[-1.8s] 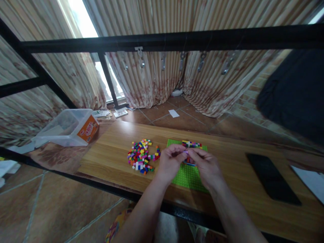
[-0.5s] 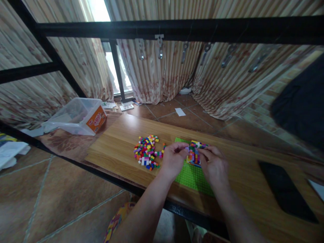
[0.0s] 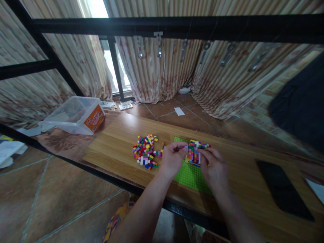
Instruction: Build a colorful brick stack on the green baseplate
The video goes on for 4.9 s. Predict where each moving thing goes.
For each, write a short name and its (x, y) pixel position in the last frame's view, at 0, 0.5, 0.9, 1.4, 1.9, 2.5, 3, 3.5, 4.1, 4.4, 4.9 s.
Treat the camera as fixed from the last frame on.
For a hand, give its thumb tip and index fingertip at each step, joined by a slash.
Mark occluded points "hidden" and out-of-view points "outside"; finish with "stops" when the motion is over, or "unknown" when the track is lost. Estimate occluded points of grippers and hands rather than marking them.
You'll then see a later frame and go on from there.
light purple brick: (186, 148) (187, 150) (191, 151) (195, 153) (197, 157) hidden hidden hidden hidden hidden hidden
left hand: (188, 149)/(189, 146) (192, 151)/(190, 149) (195, 152)/(193, 150) (197, 153)/(195, 149) (197, 158)/(197, 152) (186, 156)/(191, 154) (188, 157)/(193, 155) (190, 160)/(197, 150) (190, 164)/(195, 153) (185, 163)/(192, 148) (159, 152)/(162, 153)
right hand: (202, 154)/(196, 151) (201, 154)/(194, 151) (203, 153)/(198, 148) (197, 156)/(192, 150) (197, 159)/(193, 154) (197, 151)/(193, 149) (197, 152)/(192, 148) (200, 153)/(195, 149) (199, 154)/(195, 150) (205, 154)/(201, 151) (209, 153)/(204, 151)

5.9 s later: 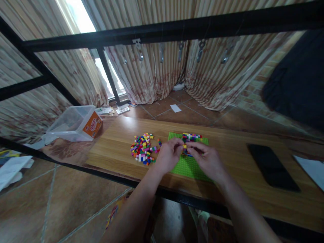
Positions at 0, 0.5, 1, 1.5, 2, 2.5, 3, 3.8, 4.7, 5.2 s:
small yellow brick: (185, 146) (191, 142) hidden hidden hidden hidden hidden hidden hidden hidden
left hand: (181, 147)/(184, 148) (177, 147)/(181, 142) (181, 149)/(184, 144) (181, 149)/(185, 144) (181, 149)/(185, 144) (182, 150)/(185, 145) (181, 150)/(185, 145) (181, 150)/(185, 145) (161, 144)/(161, 141) (161, 147)/(164, 147)
right hand: (189, 148)/(184, 145) (193, 143)/(191, 143) (189, 142)/(189, 146) (189, 142)/(189, 147) (190, 141)/(191, 147) (190, 144)/(188, 142) (191, 142)/(189, 141) (191, 145)/(188, 142) (194, 146)/(190, 142) (195, 145)/(191, 143)

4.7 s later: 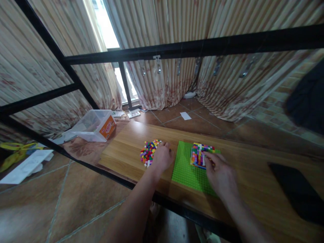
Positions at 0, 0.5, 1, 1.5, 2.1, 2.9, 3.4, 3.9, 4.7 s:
left hand: (171, 152)/(171, 149) (170, 154)/(174, 155) (180, 146)/(181, 144) (200, 154)/(202, 153) (194, 151)/(193, 153) (199, 162)/(195, 158) (200, 163)/(195, 158) (201, 164)/(197, 160) (188, 142)/(204, 150)
right hand: (206, 158)/(202, 153) (208, 157)/(203, 155) (202, 155)/(197, 153) (207, 157)/(201, 153) (227, 153)/(224, 153) (208, 154)/(204, 155) (206, 157)/(205, 156) (204, 156)/(205, 156) (202, 159)/(196, 155)

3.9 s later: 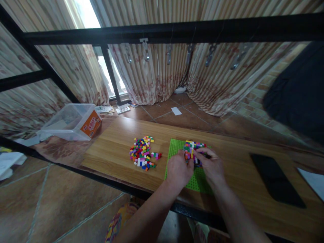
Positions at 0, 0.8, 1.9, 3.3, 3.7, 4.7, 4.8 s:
left hand: (192, 159)/(187, 156) (179, 138)/(194, 146) (185, 147)/(185, 148) (176, 137)/(189, 143) (180, 137)/(192, 142) (175, 137)/(182, 144) (176, 137)/(182, 144)
right hand: (194, 151)/(195, 151) (193, 155)/(187, 151) (199, 152)/(196, 152) (184, 159)/(182, 158) (187, 158)/(185, 159) (202, 154)/(197, 153) (202, 153)/(198, 154)

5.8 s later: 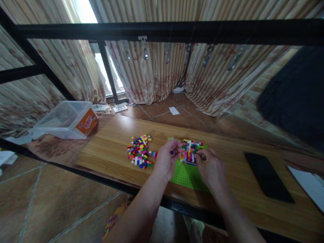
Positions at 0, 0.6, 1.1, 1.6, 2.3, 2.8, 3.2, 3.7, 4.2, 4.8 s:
right hand: (197, 153)/(195, 155) (200, 153)/(199, 154) (199, 153)/(196, 154) (198, 153)/(198, 154) (198, 154)/(197, 156) (199, 154)/(195, 154) (198, 152)/(194, 153) (198, 150)/(196, 153) (199, 149)/(203, 153) (196, 149)/(201, 153)

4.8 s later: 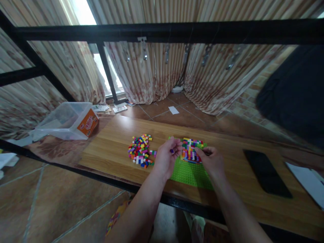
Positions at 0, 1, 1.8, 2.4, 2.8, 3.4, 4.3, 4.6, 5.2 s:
white, blue and pink brick cluster: (140, 160) (140, 160) (140, 160) (140, 160) (140, 160) (140, 160) (149, 145) (166, 153) (196, 148)
left hand: (174, 135)/(180, 141) (182, 136)/(193, 140) (173, 134)/(182, 140) (172, 134)/(179, 140) (126, 125)/(132, 127) (110, 139)/(108, 138) (135, 136)/(138, 138) (168, 149)/(167, 147) (202, 151)/(198, 147)
right hand: (196, 147)/(201, 151) (200, 151)/(197, 150) (200, 150)/(197, 150) (202, 157)/(195, 150) (187, 162)/(183, 157) (140, 168)/(140, 159) (150, 140)/(151, 149) (171, 144)/(169, 151) (199, 152)/(197, 148)

